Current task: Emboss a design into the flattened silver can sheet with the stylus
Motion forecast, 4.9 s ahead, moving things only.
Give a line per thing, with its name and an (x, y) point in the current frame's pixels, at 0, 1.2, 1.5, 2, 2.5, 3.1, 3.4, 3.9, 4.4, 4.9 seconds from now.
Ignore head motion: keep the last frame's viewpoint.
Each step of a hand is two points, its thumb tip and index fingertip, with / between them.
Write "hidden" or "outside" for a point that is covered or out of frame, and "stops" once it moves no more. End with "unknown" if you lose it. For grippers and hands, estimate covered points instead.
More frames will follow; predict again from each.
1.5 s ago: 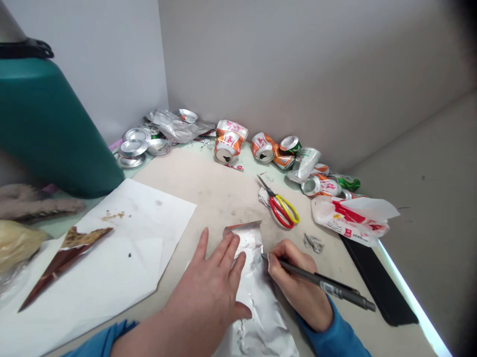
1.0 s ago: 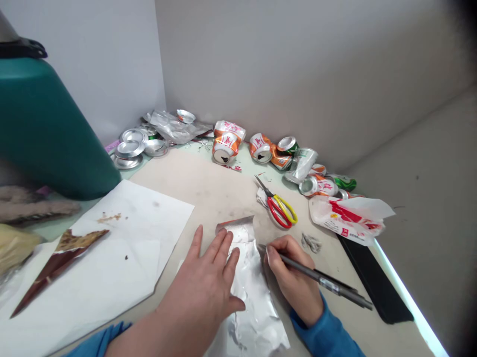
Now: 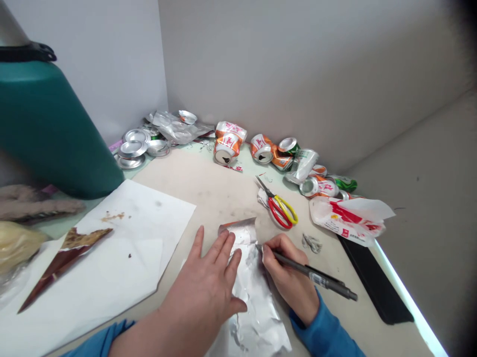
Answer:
dark gray stylus pen: (309, 273) (308, 275) (309, 277) (309, 281) (310, 282) (311, 285) (310, 285) (320, 272) (313, 278) (311, 277)
right hand: (264, 248)/(268, 258) (265, 248)/(270, 260) (265, 250)/(270, 261) (265, 252)/(270, 262) (265, 254)/(270, 264) (265, 256)/(269, 265) (265, 256)/(270, 265) (274, 249)/(277, 261) (268, 254)/(271, 263) (267, 253)/(271, 264)

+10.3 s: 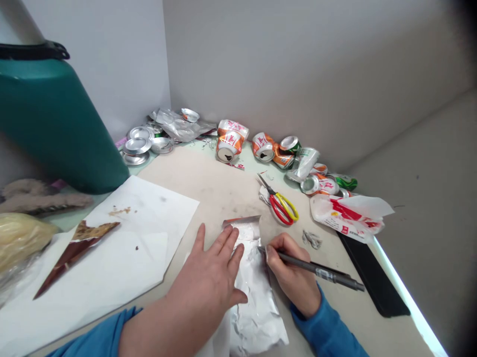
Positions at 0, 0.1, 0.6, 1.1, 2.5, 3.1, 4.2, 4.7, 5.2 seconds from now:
dark gray stylus pen: (312, 268) (311, 268) (312, 270) (311, 270) (323, 265) (342, 262) (292, 310) (288, 257) (286, 254)
flattened silver can sheet: (250, 286) (250, 286) (250, 286) hidden (251, 285) (259, 275) (244, 237) (245, 238) (250, 246)
right hand: (267, 248)/(272, 258) (267, 248)/(272, 258) (267, 249)/(272, 259) (266, 249)/(271, 259) (281, 238)/(280, 248) (302, 227)/(299, 233) (259, 276)/(253, 272) (261, 232)/(261, 228) (260, 230)/(258, 225)

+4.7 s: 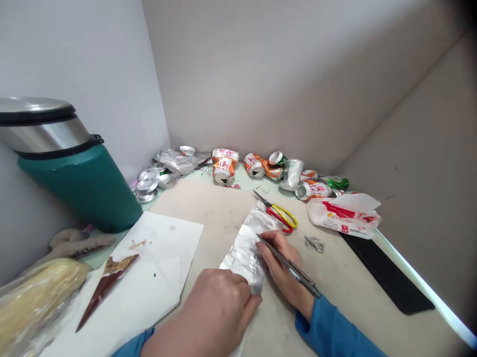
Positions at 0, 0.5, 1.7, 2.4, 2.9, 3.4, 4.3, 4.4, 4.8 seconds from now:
dark gray stylus pen: (288, 264) (285, 261) (301, 309) (241, 352) (254, 327) (336, 315) (325, 333) (351, 323) (296, 290)
flattened silver can sheet: (247, 252) (252, 258) (245, 248) (237, 238) (245, 247) (248, 249) (248, 254) stops
white paper tissue: (238, 349) (238, 349) (238, 349) outside outside (287, 327) (308, 328) (310, 306) (291, 311)
left hand: (254, 295)/(246, 309) (255, 302)/(259, 309) (263, 298)/(245, 265) (262, 304)/(245, 262) (263, 303)/(265, 269) (258, 299)/(259, 277) (261, 305)/(262, 277) stops
right hand: (260, 243)/(261, 240) (259, 242)/(257, 238) (272, 296)/(266, 284) (234, 347)/outside (253, 340)/(248, 334) (314, 316)/(334, 342) (312, 308)/(295, 304) (322, 284)/(312, 274) (259, 258)/(260, 266)

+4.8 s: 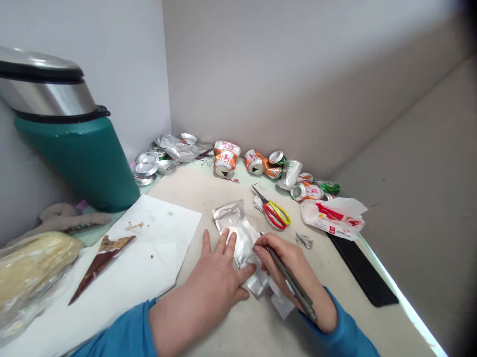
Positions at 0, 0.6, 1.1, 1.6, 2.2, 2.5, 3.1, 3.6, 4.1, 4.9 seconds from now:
dark gray stylus pen: (288, 278) (285, 261) (294, 251) (300, 251) (284, 273) (287, 275) (298, 271) (296, 275) (294, 277) (292, 279)
white paper tissue: (282, 297) (283, 299) (294, 296) (295, 295) (289, 310) (289, 310) (289, 310) hidden hidden hidden
left hand: (253, 293)/(256, 266) (255, 301)/(255, 267) (254, 296)/(245, 250) (252, 315)/(260, 271) (258, 313)/(260, 270) (260, 315)/(259, 271) (243, 317)/(255, 274) (247, 308)/(256, 273) (248, 305)/(257, 272) (246, 304)/(254, 272)
right hand: (256, 247)/(256, 255) (257, 248)/(249, 246) (270, 243)/(258, 257) (276, 236)/(260, 237) (254, 253)/(246, 245) (251, 258)/(241, 246) (260, 253)/(259, 252) (256, 261)/(259, 268) (256, 259)/(259, 267) (254, 263)/(257, 269)

